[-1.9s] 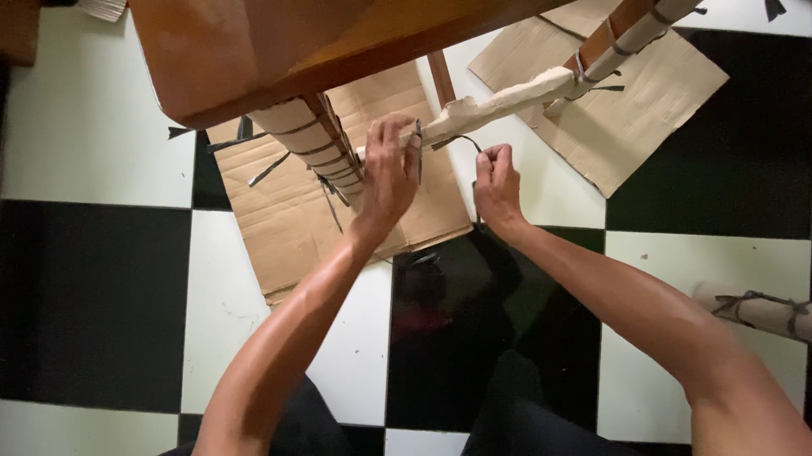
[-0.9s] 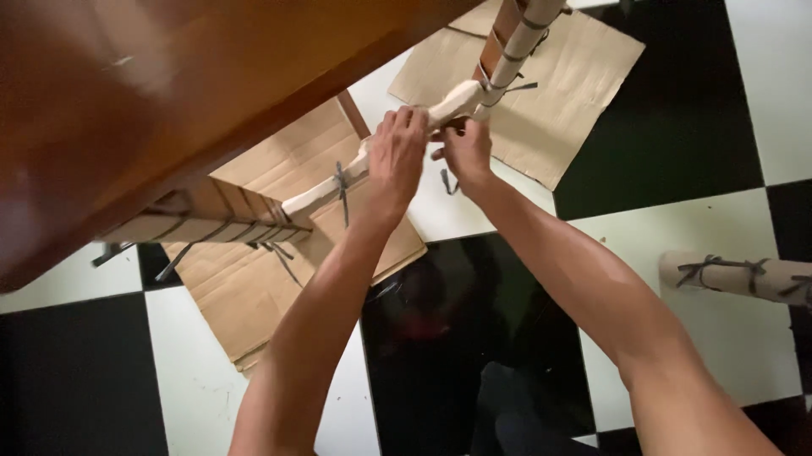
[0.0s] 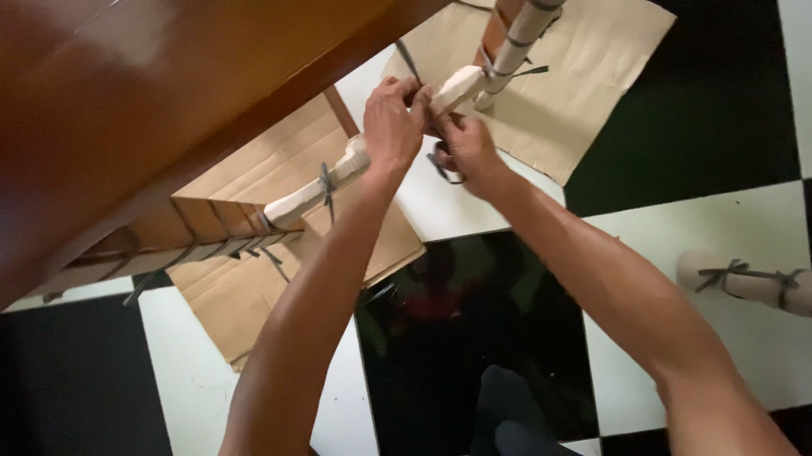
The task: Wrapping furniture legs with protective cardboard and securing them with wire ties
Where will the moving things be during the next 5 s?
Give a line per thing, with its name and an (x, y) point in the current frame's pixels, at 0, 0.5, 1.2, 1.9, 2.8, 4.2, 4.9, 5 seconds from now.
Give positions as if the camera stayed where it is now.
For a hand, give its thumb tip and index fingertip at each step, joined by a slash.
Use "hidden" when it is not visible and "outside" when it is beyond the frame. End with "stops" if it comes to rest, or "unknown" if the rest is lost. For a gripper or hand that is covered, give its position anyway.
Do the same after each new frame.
wide black plastic tie: (434, 120) (425, 98) (433, 111) (429, 114) (422, 107) (412, 93) (421, 106) (423, 107)
left hand: (426, 89)/(421, 94) (428, 107)/(426, 93) (430, 99)/(425, 106) (424, 96)/(422, 105) (420, 91)/(411, 82) (412, 84)/(407, 101) (413, 74)/(417, 104) (417, 74)/(427, 108)
right hand: (437, 108)/(430, 131) (426, 59)/(429, 86) (461, 117)/(443, 133) (430, 127)/(426, 120) (431, 107)/(443, 95) (415, 109)/(412, 112) (431, 93)/(429, 81) (429, 92)/(430, 82)

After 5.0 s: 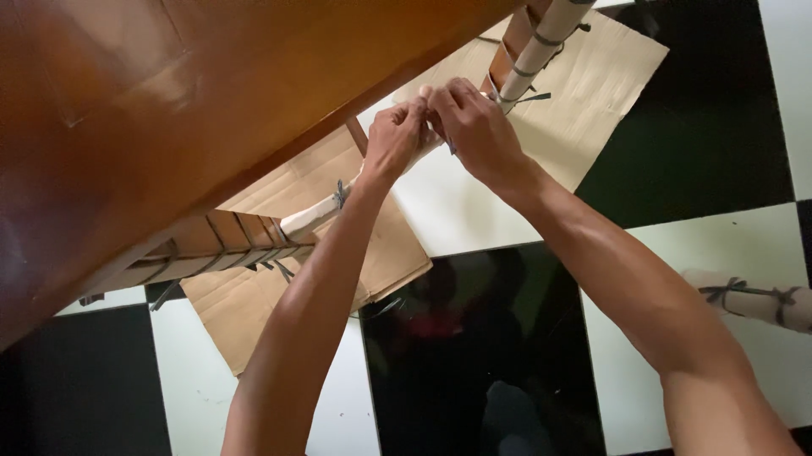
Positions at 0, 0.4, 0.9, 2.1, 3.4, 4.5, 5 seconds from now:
wide black plastic tie: (429, 125) (426, 119) (438, 141) (429, 135) (439, 123) (444, 131) (445, 131)
left hand: (424, 96)/(433, 126) (421, 109)/(422, 121) (398, 95)/(403, 104) (421, 103)/(422, 111) (416, 117)/(419, 99) (432, 124)/(437, 121) (435, 126)/(429, 133)
right hand: (435, 112)/(437, 103) (444, 134)/(459, 136) (458, 186)/(459, 158) (436, 138)/(437, 140) (436, 116)/(441, 133) (438, 123)/(445, 120) (440, 123)/(444, 117)

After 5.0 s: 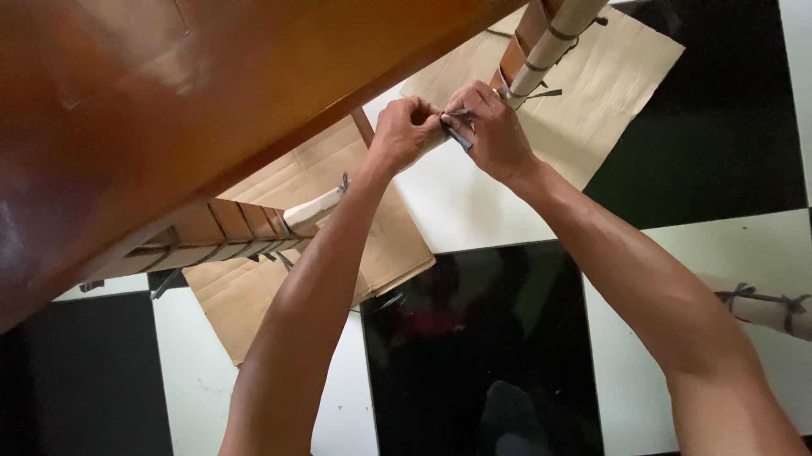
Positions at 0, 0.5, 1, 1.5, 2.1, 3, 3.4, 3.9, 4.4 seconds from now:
wide black plastic tie: (452, 127) (455, 136) (433, 160) stops
thin dark plastic tie: hidden hidden hidden (305, 293) (305, 273) (340, 252) (337, 248) (364, 299) (335, 296)
left hand: (442, 121)/(436, 128) (442, 123)/(437, 120) (370, 252)/(387, 254) (249, 337)/(259, 325) (257, 341)/(267, 327) (292, 267)/(295, 264) (293, 264)/(299, 262) (332, 312)/(338, 311) (311, 295)/(319, 295)
right hand: (447, 119)/(452, 112) (460, 141)/(467, 144) (452, 245)/(457, 239) (366, 292)/(367, 283) (334, 287)/(337, 280) (391, 250)/(389, 249) (455, 222)/(456, 231) (395, 277)/(411, 271) (349, 295)/(356, 303)

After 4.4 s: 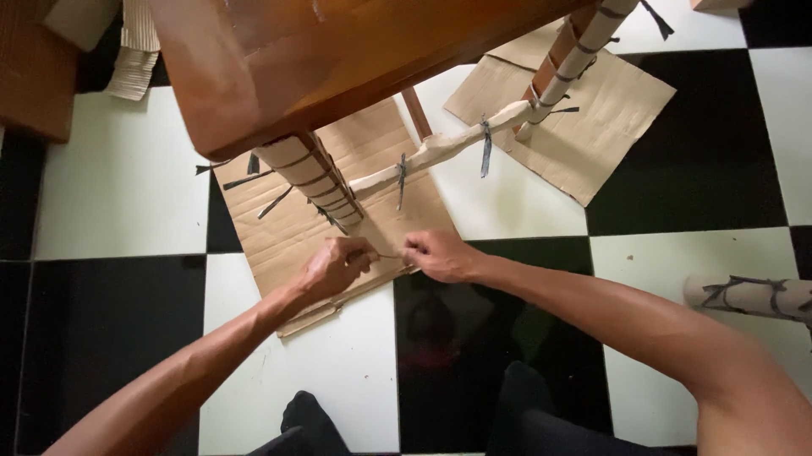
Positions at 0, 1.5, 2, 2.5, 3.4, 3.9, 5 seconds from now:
thin dark plastic tie: (391, 256) (446, 215) (472, 211) (550, 178) (518, 141) (510, 123) (524, 99)
left hand: (368, 257)/(374, 259) (345, 243)/(348, 241) (344, 244)/(346, 244) (372, 250)/(374, 247) (480, 149)/(483, 132) (502, 113)/(497, 115) (516, 105)/(521, 104)
right hand: (404, 255)/(408, 265) (454, 223)/(453, 222) (471, 215)/(471, 216) (539, 158)/(537, 164) (515, 108)/(509, 130) (516, 109)/(512, 133) (536, 77)/(537, 87)

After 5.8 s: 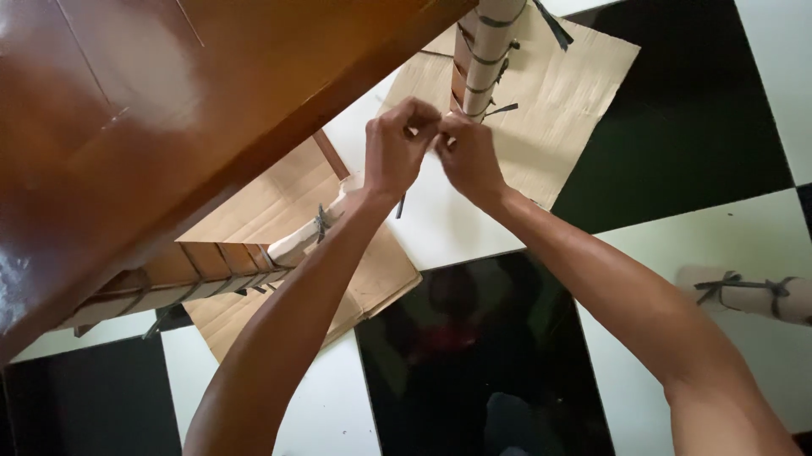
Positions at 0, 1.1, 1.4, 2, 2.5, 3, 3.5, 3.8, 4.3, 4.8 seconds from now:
thin dark plastic tie: (438, 128) (442, 127) (445, 127) (442, 122) (435, 129) (439, 133) (448, 135) (452, 137) (451, 138) (436, 132)
left hand: (441, 124)/(439, 122) (444, 115)/(447, 129) (440, 128)/(440, 128) (438, 116)/(438, 112) (405, 95)/(409, 90) (417, 98)/(407, 91) (432, 130)/(441, 121) (429, 125)/(433, 114) (421, 134)/(423, 132) (411, 143)/(413, 140)
right hand: (435, 136)/(436, 140) (446, 121)/(452, 125) (448, 126)/(455, 121) (445, 127)/(450, 122) (460, 141)/(464, 147) (448, 150)/(456, 148) (449, 151)/(449, 147) (454, 148)/(452, 150) (473, 143)/(467, 137) (451, 125)/(447, 125)

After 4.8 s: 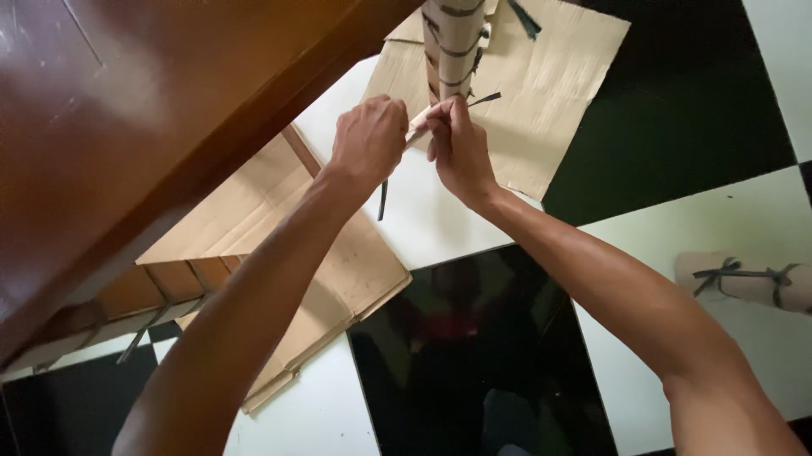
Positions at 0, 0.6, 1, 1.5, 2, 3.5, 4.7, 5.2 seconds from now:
thin dark plastic tie: (417, 128) (421, 130) (424, 107) (418, 127) (421, 124) (432, 147) stops
left hand: (394, 140)/(395, 137) (412, 133)/(413, 135) (404, 95)/(410, 84) (421, 135)/(426, 124) (419, 127)/(418, 126) (385, 184)/(384, 164) (218, 381)/(219, 366) (226, 378)/(230, 363)
right hand: (432, 120)/(429, 120) (415, 119)/(417, 125) (420, 122)/(418, 134) (425, 129)/(419, 128) (425, 125)/(427, 122) (494, 177)/(494, 174) (414, 227)/(420, 221) (416, 240)/(420, 230)

